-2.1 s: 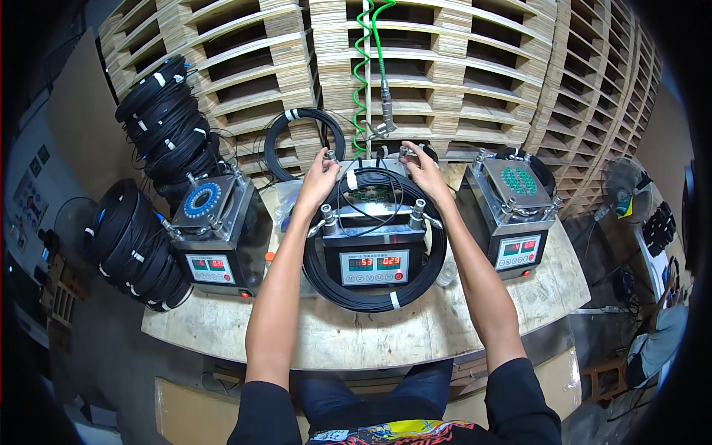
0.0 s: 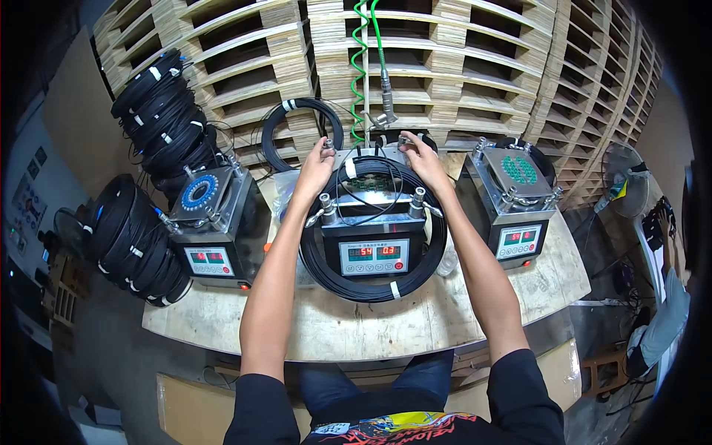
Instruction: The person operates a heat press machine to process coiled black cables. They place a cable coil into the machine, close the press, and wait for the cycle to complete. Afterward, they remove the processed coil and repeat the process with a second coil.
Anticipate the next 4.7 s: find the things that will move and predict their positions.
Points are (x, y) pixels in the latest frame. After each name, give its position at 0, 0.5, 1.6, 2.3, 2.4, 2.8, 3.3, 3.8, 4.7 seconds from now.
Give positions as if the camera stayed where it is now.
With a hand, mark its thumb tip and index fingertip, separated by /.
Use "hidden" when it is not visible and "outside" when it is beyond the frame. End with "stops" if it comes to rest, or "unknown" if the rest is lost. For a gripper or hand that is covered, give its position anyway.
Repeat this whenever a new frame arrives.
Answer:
left hand: (330, 158)/(323, 136) (325, 159)/(320, 138) (315, 163)/(312, 143) (318, 144)/(305, 137) (318, 142)/(322, 144) (318, 140)/(322, 143) (316, 136)/(328, 142) (319, 213)/(311, 208) (342, 218)/(316, 180)
right hand: (407, 151)/(403, 132) (417, 143)/(415, 144) (387, 136)/(397, 129) (416, 170)/(412, 155) (425, 174)/(423, 156) (427, 178)/(427, 161) (425, 176)/(426, 159) (425, 175)/(425, 161) (432, 205)/(440, 196)

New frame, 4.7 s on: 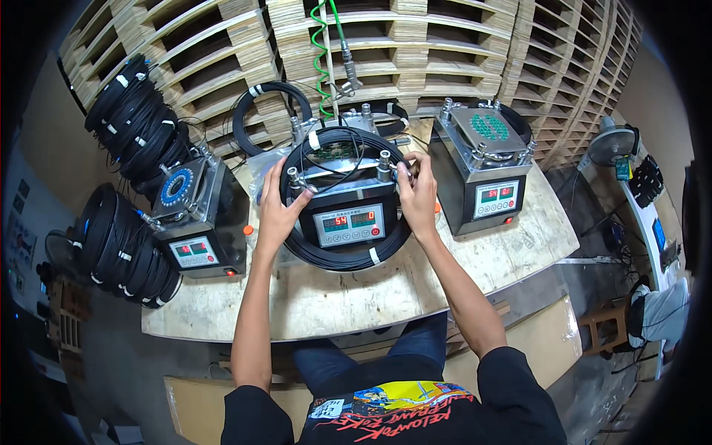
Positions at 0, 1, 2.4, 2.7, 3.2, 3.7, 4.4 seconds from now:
left hand: (312, 191)/(282, 158) (319, 185)/(291, 160) (327, 134)/(328, 127) (323, 134)/(324, 131) (289, 131)/(287, 134) (283, 192)/(296, 183) (280, 189)/(278, 174)
right hand: (400, 169)/(408, 158) (345, 124)/(343, 121) (355, 116)/(362, 115) (355, 117)/(363, 116) (373, 110)/(377, 114) (387, 179)/(387, 169) (387, 180)/(383, 167)

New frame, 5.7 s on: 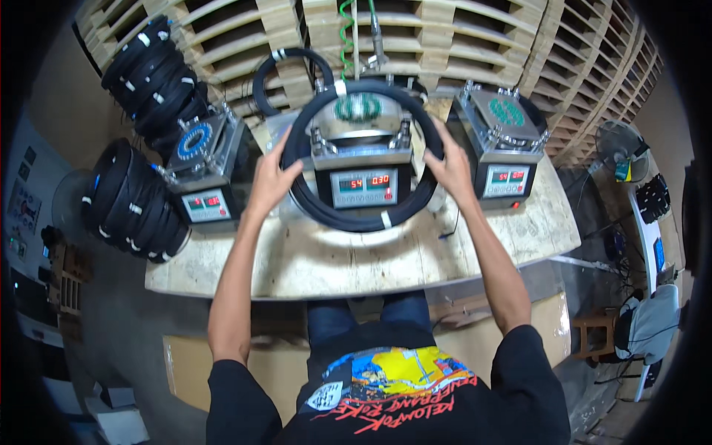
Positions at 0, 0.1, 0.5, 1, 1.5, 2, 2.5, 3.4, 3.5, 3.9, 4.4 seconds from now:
coiled black cable with blue connectors: (362, 156) (358, 164) (366, 279) stops
square metal fixture plate with green sockets: (357, 109) (357, 109) (357, 109) (357, 109) (357, 109) (354, 104) (322, 85) (312, 70) stops
metal air gun on green hose: (378, 51) (378, 51) (378, 51) (378, 51) (378, 51) (378, 51) (378, 51) (370, 50) (371, 51) (386, 51) (411, 74)
left hand: (296, 166)/(289, 130) (292, 173)/(282, 133) (307, 277)/(301, 247) (320, 277)/(316, 253) (304, 151)/(302, 139) (346, 127)/(333, 103) (316, 115)/(309, 114) (309, 108)/(293, 89) (307, 110)/(294, 90) (312, 109)/(300, 88) (307, 110)/(294, 94)
right hand: (426, 153)/(434, 119) (431, 156)/(441, 122) (426, 258)/(431, 230) (415, 262)/(423, 241) (424, 138)/(420, 144) (390, 99)/(392, 99) (325, 57)/(345, 52) (362, 54)/(371, 47) (360, 54)/(368, 51) (380, 53)/(375, 36) (403, 78)/(400, 62)

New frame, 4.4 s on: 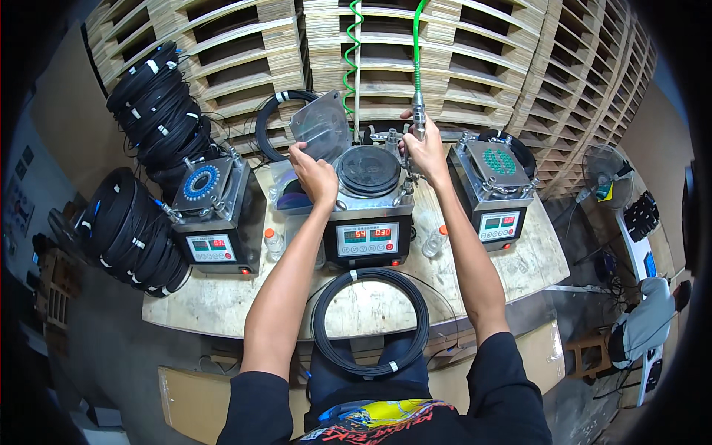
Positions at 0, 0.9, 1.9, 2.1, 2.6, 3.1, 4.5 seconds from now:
metal air gun on green hose: (415, 133) (385, 145) (379, 139) (380, 140) (374, 123) (389, 123) (419, 135)
left hand: (316, 162)/(303, 146) (312, 163)/(296, 144) (318, 170)/(295, 149) (317, 169)/(298, 153) (316, 169)/(304, 153) (320, 168)/(310, 148) (360, 184)/(372, 174)
right hand: (407, 135)/(405, 120) (376, 147)/(374, 129) (372, 131)/(376, 122) (373, 132)/(376, 124) (372, 112)/(379, 103) (387, 112)/(394, 103) (410, 130)/(406, 117)

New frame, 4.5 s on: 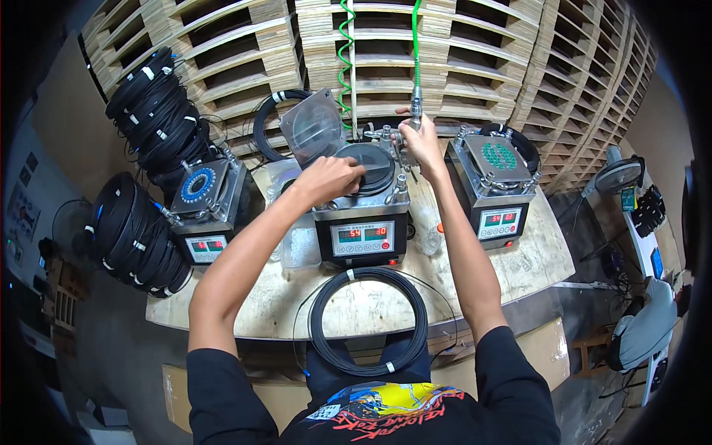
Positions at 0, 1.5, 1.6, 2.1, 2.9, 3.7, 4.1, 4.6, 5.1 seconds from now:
metal air gun on green hose: (412, 130) (421, 125) (418, 123) (376, 143) (432, 139) (420, 105) (387, 95) (377, 97) (377, 97)
round dark rubber polishing pad: (365, 166) (366, 165) (363, 158) (326, 120) (360, 166) stops
left hand: (353, 183)/(365, 172) (360, 179)/(375, 168) (352, 161)/(361, 142) (318, 137)/(314, 118) (350, 189)/(363, 176) (349, 176)/(360, 165) (348, 174)/(353, 156) (340, 170)/(350, 155) (303, 160)/(305, 133)
right hand: (403, 126)/(399, 113) (407, 125)/(402, 113) (404, 125)/(399, 112) (378, 140)/(375, 124) (428, 132)/(429, 117) (412, 101)/(414, 89) (376, 94)/(386, 89) (412, 121)/(411, 107) (433, 251)/(442, 230)

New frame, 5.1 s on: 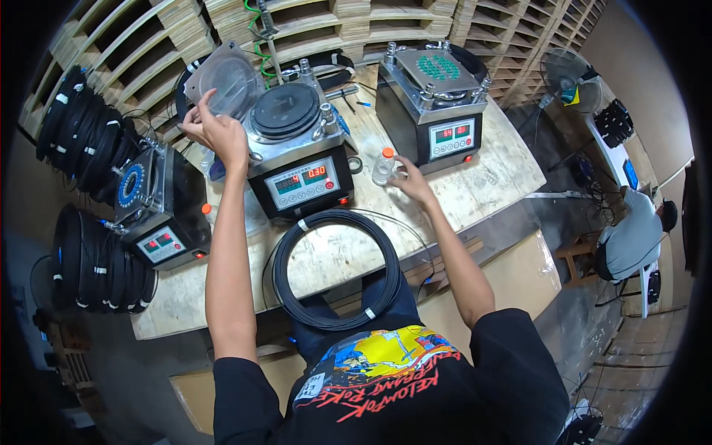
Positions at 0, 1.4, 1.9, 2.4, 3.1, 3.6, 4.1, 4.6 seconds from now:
square metal fixture plate with green sockets: (224, 85) (207, 81) (207, 84) (214, 81) (217, 87) (239, 82) (263, 77) (271, 100)
clear bottle with orange cap: (384, 167) (258, 88) (268, 92) (324, 74) (385, 175) stops
left hand: (220, 121)/(215, 92) (236, 129)/(228, 102) (235, 129)/(223, 105) (229, 124)/(196, 101) (237, 116)/(230, 124) (220, 117)/(226, 89) (248, 107)/(229, 86) (248, 119)/(236, 106)
right hand: (387, 180)/(392, 157) (257, 84)/(260, 82) (281, 102)/(279, 100) (335, 94)/(336, 70) (381, 166)/(396, 137) (276, 64)/(288, 72) (302, 63)/(301, 58) (314, 96)/(313, 83)

